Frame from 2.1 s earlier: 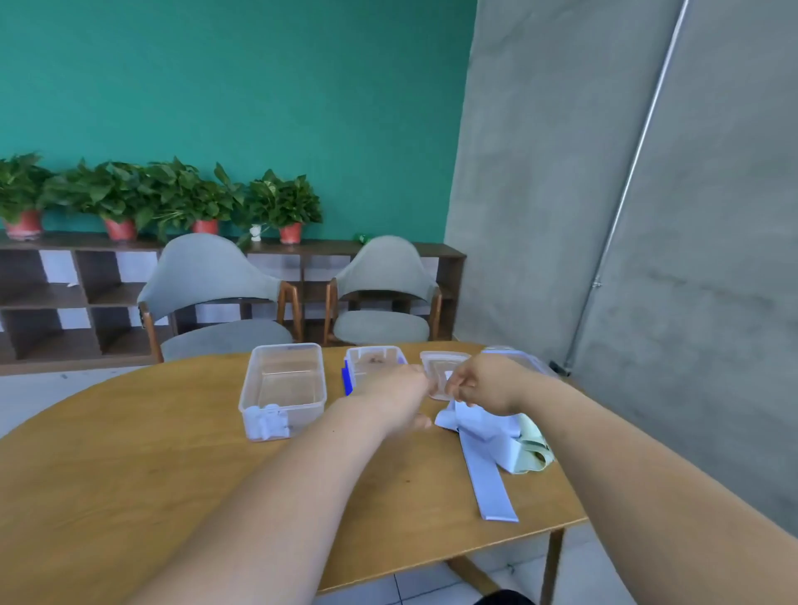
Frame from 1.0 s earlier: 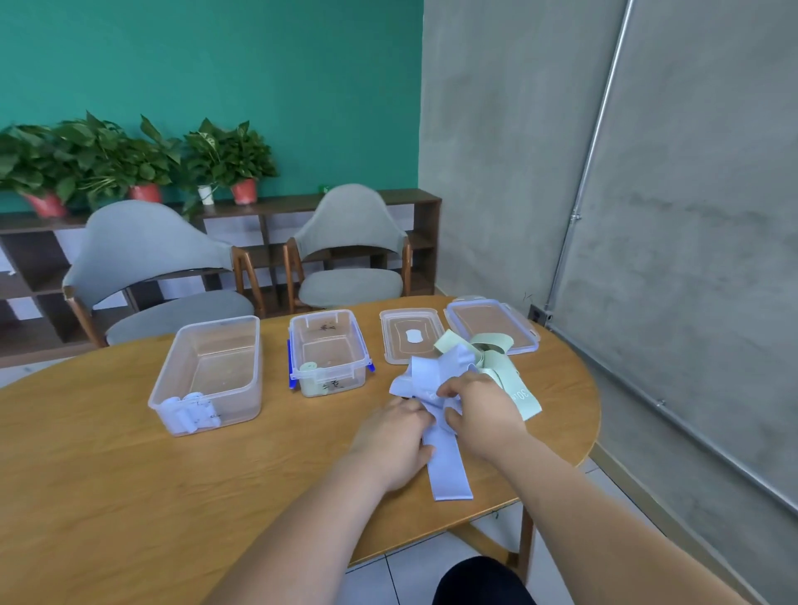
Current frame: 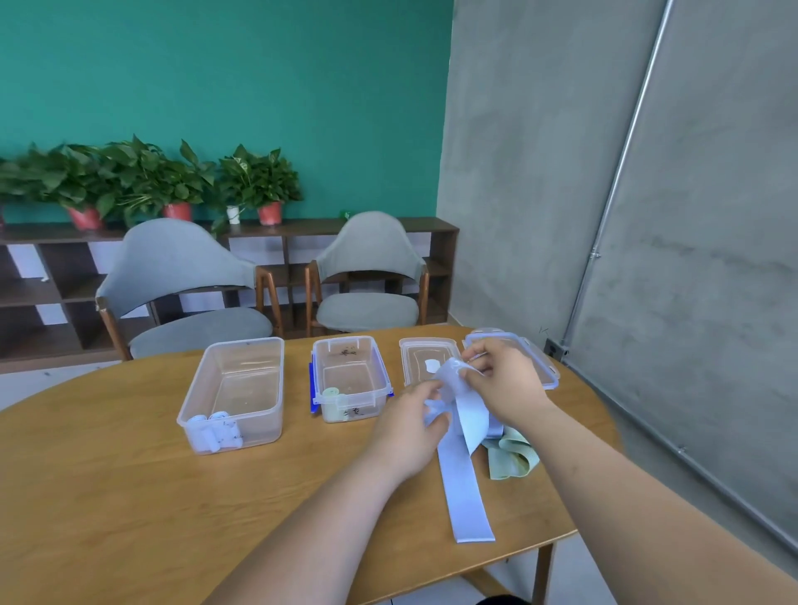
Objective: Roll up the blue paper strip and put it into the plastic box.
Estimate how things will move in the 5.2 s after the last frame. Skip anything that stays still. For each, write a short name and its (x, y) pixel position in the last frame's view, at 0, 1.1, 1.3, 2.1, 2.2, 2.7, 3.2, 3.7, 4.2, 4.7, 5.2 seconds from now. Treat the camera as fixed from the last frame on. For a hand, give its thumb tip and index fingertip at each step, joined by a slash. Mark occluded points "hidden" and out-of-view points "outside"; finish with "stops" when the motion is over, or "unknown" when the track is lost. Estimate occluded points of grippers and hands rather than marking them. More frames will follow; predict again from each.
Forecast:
blue paper strip with white printing: (466, 402) (455, 324) (451, 333) (467, 356) (478, 377) (472, 407) (470, 387) (479, 334) (450, 360) (380, 399) (279, 397)
blue paper strip: (463, 489) (463, 489) (444, 460) (445, 459) (445, 442) (413, 363) (430, 395) (420, 457) stops
left hand: (445, 414)/(442, 383) (430, 357)/(425, 334) (445, 391)/(439, 381) (426, 397)/(426, 393) (427, 383)/(429, 381) (396, 324)/(399, 319) (416, 368)/(427, 355) (450, 380)/(444, 357) (436, 316)/(431, 307) (368, 314)/(374, 330) (245, 337)/(257, 342)
right hand: (464, 371)/(465, 361) (488, 287)/(469, 263) (479, 288)/(466, 264) (491, 306)/(480, 288) (502, 316)/(489, 301) (510, 364)/(487, 347) (501, 330)/(473, 311) (510, 278)/(503, 250) (470, 303)/(448, 264) (391, 317)/(371, 276) (273, 305)/(274, 282)

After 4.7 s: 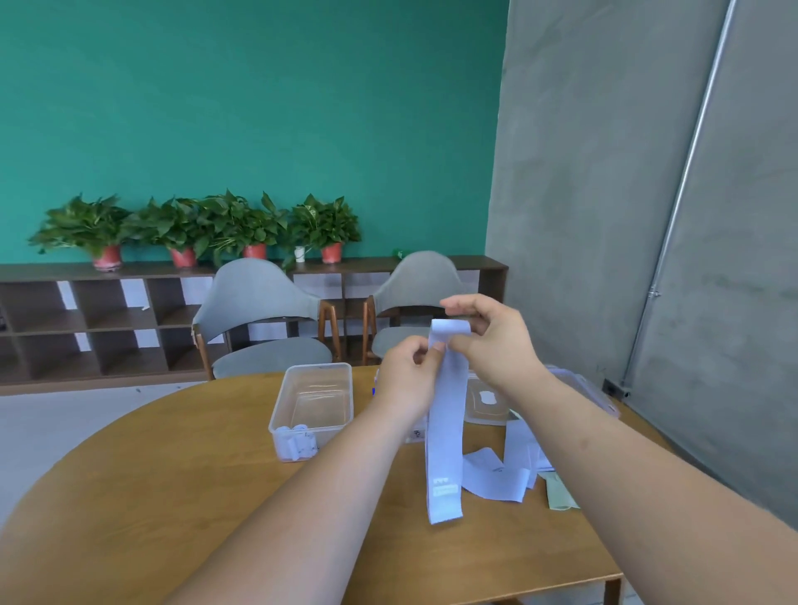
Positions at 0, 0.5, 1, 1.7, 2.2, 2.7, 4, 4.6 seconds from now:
blue paper strip with white printing: (445, 418) (355, 412) (261, 430) (230, 510) (233, 513) (229, 509) (214, 497) (218, 496)
left hand: (438, 341)/(443, 355) (341, 355)/(349, 360) (244, 374)/(248, 374) (195, 466)/(190, 454) (209, 503)/(208, 471) (245, 558)/(233, 501) (221, 564)/(224, 558) (224, 562)/(227, 554)
right hand: (459, 344)/(443, 308) (363, 330)/(364, 312) (270, 361)/(260, 347) (220, 457)/(221, 423) (234, 493)/(231, 471) (252, 526)/(244, 509) (246, 558)/(244, 554) (248, 552)/(245, 552)

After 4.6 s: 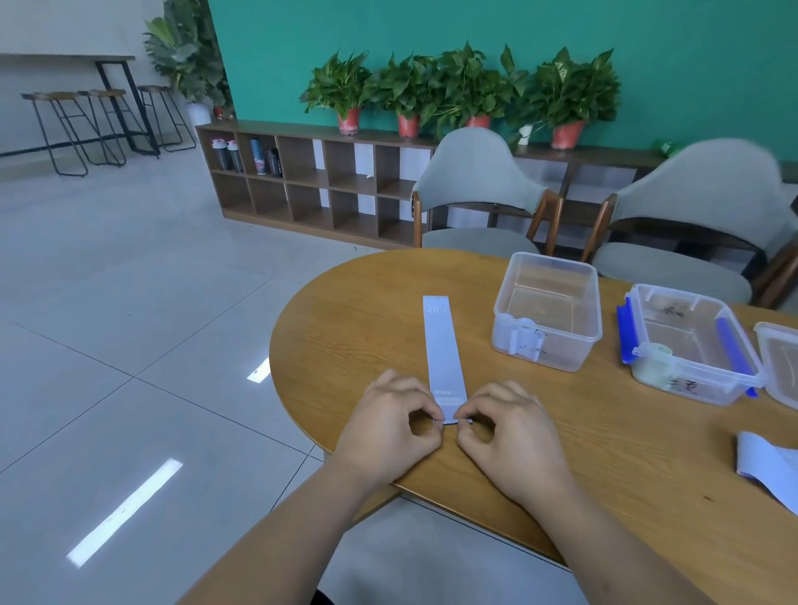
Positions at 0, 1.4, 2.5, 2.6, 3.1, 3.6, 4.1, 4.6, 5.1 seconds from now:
left hand: (440, 423)/(444, 417) (435, 410)/(440, 409) (438, 407)/(438, 403) (438, 411)/(439, 400) (438, 404)/(438, 404) (437, 400)/(440, 401) (439, 407)/(441, 401) (440, 405)/(442, 399) (437, 406)/(441, 394)
right hand: (464, 425)/(459, 423) (465, 416)/(464, 414) (464, 410)/(464, 405) (463, 414)/(464, 404) (465, 410)/(466, 410) (464, 406)/(462, 405) (467, 409)/(465, 405) (468, 408)/(465, 402) (470, 410)/(467, 397)

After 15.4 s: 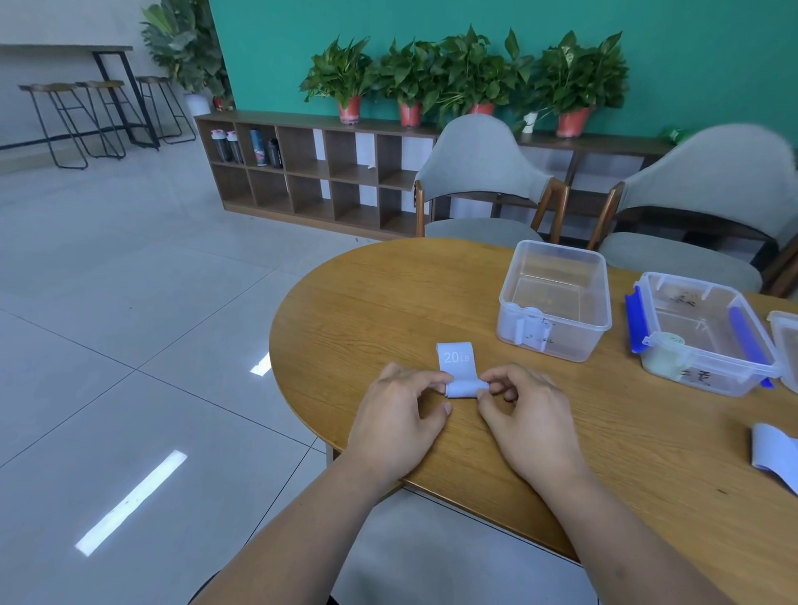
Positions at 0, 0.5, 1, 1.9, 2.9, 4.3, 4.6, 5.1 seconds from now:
blue paper strip with white printing: (460, 372) (461, 374) (463, 376) (463, 378) (461, 383) (472, 399) (479, 374) (480, 382)
left hand: (446, 403)/(452, 375) (444, 400)/(449, 377) (442, 398)/(448, 376) (442, 399)/(448, 368) (441, 400)/(447, 370) (476, 404)/(473, 389) (475, 384)/(480, 375) (475, 384)/(473, 365)
right hand: (484, 395)/(482, 383) (482, 396)/(480, 383) (484, 395)/(482, 386) (480, 397)/(481, 379) (478, 397)/(478, 377) (483, 380)/(482, 365) (478, 389)/(482, 353) (466, 408)/(487, 340)

